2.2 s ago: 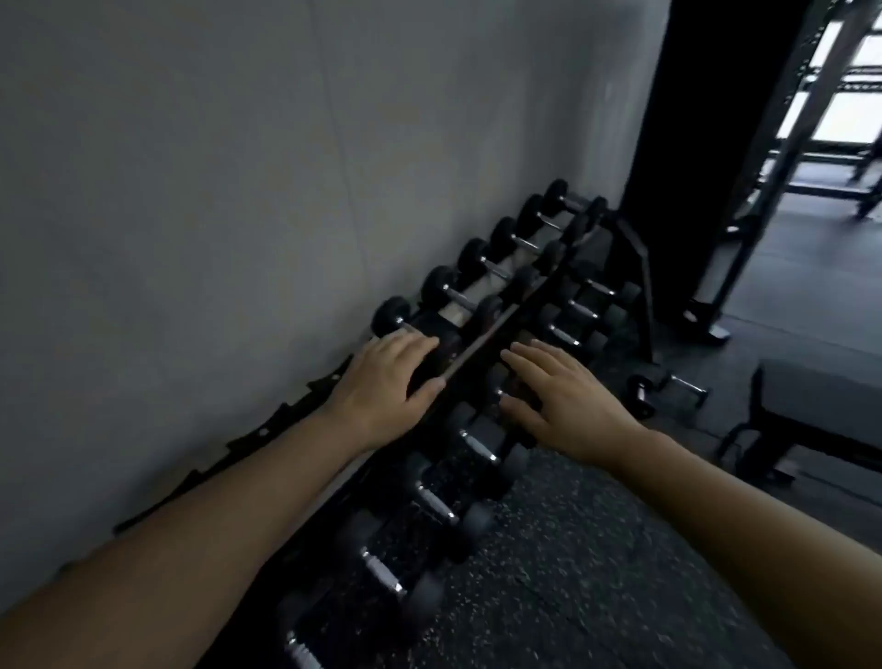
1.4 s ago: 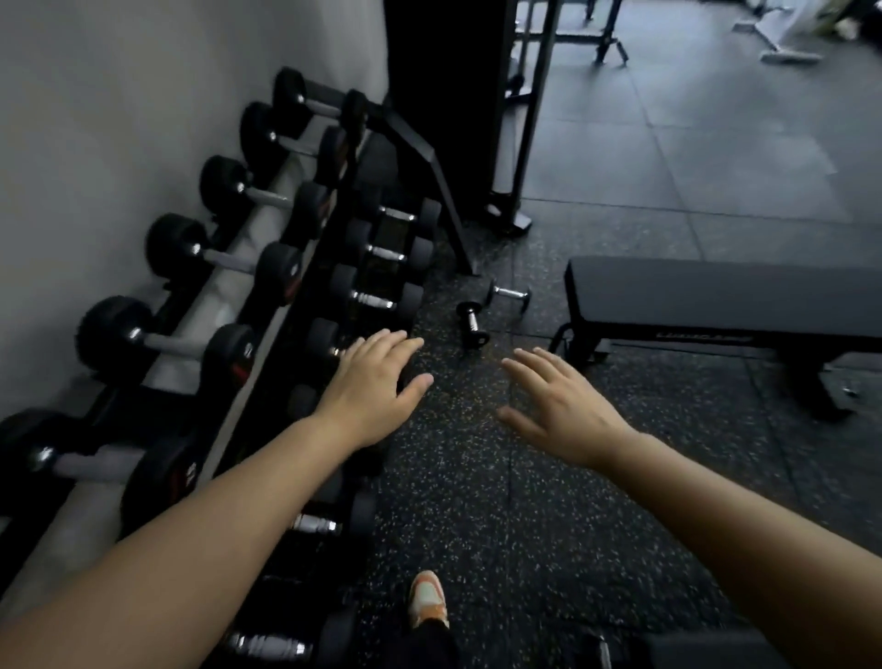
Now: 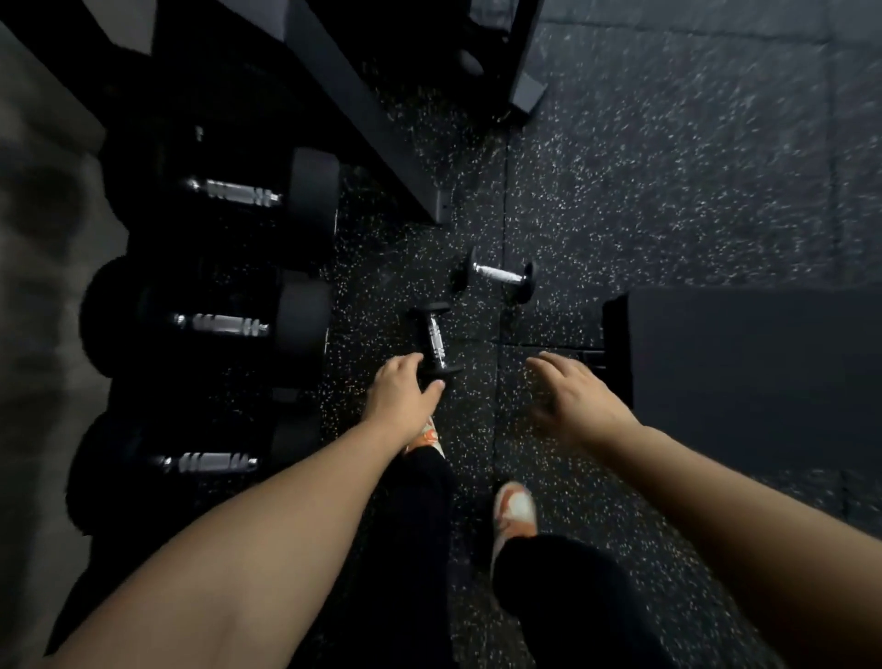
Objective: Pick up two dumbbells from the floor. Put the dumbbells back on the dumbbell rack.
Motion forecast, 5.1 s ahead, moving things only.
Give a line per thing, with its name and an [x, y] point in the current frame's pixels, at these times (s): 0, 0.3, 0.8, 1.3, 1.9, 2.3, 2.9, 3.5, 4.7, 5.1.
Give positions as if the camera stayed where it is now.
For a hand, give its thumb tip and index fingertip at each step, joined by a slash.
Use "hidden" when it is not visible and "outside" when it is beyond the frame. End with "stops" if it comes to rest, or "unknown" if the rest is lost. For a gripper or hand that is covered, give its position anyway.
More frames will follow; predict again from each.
small black dumbbell with chrome handle: [436, 339] [436, 339] [436, 342] [432, 344] [448, 308] [392, 374] outside hidden hidden hidden
small black dumbbell with chrome handle: [499, 274] [499, 274] [501, 273] [501, 276] [517, 264] [505, 225] outside hidden hidden hidden
left hand: [440, 380]/[418, 356] [450, 344]/[426, 338] [451, 329]/[435, 332] [437, 330]/[436, 333] [453, 289]/[451, 293] [377, 307]/[384, 354] outside unknown
right hand: [529, 408]/[532, 354] [513, 348]/[514, 317] [495, 298]/[496, 274] [482, 283]/[488, 276] [494, 257]/[502, 257] [447, 227]/[473, 232] outside unknown

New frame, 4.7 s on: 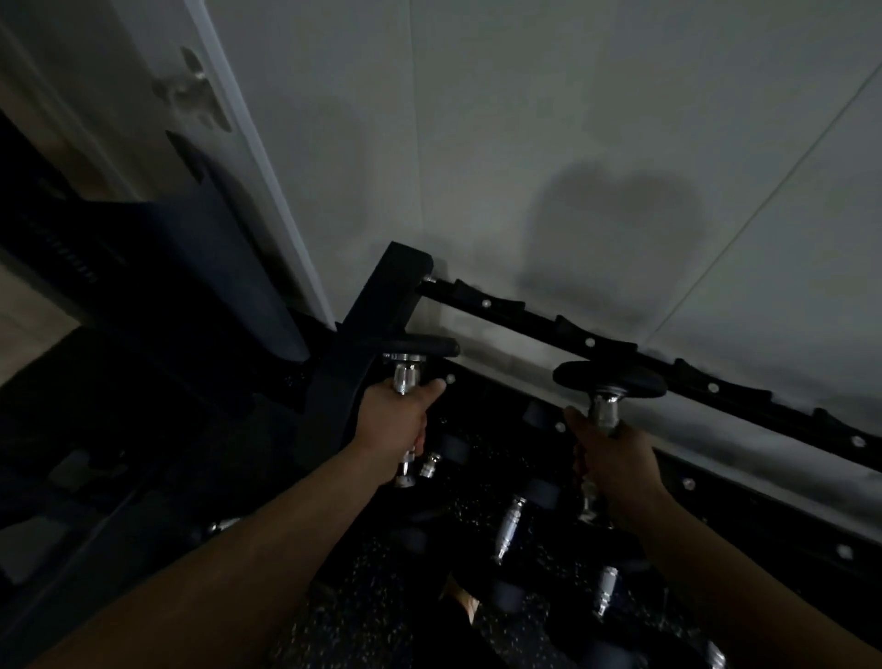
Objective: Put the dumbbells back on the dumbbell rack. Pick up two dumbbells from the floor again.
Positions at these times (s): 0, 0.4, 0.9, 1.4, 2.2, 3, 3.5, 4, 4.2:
small black dumbbell with chrome handle: [405, 423] [446, 344] [468, 330] stops
small black dumbbell with chrome handle: [599, 457] [598, 404] [595, 392] [588, 377] [582, 372] hidden hidden hidden hidden
left hand: [441, 380]/[420, 410] [487, 320]/[460, 339] [505, 314]/[484, 326] [507, 312]/[480, 325] [485, 325]/[461, 314] [36, 650]/[25, 658] [75, 616]/[65, 629] [176, 593]/[160, 597] [179, 584]/[169, 595]
right hand: [569, 406]/[580, 445] [577, 365]/[581, 395] [581, 356]/[582, 385] [572, 347]/[576, 369] [569, 353]/[594, 359] [296, 568]/[315, 537] [187, 573]/[204, 548] [223, 548]/[230, 524] [222, 543]/[229, 516]

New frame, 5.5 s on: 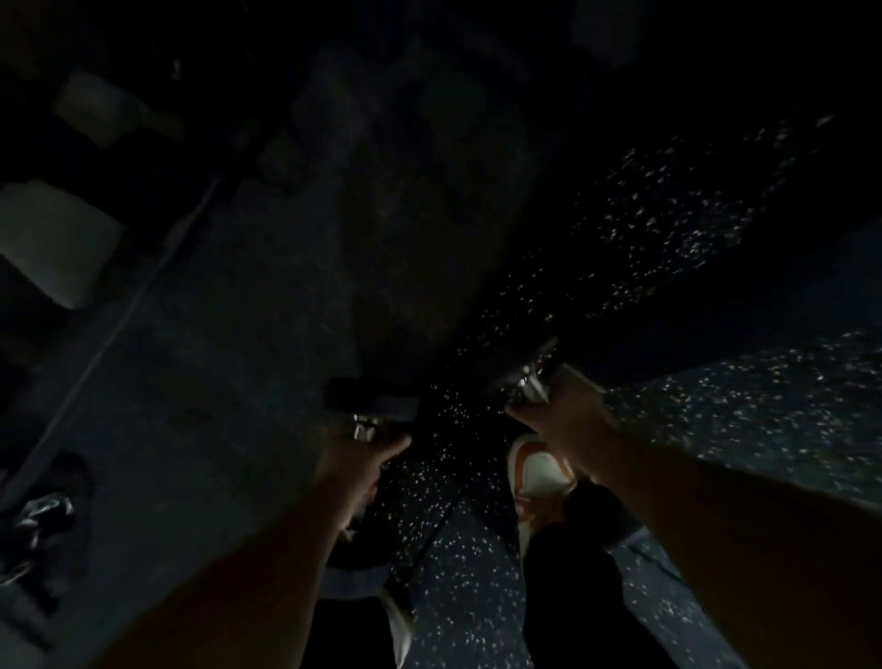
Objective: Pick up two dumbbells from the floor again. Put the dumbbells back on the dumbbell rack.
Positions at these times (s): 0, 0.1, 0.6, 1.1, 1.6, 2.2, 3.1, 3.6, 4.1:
thicker black dumbbell with chrome handle: [358, 483] [379, 510] hidden hidden hidden hidden hidden hidden hidden
thicker black dumbbell with chrome handle: [562, 432] [609, 464] hidden hidden hidden hidden hidden hidden hidden
left hand: [414, 449]/[386, 459] [433, 456]/[411, 484] unknown
right hand: [508, 407]/[529, 403] [549, 427]/[568, 430] unknown

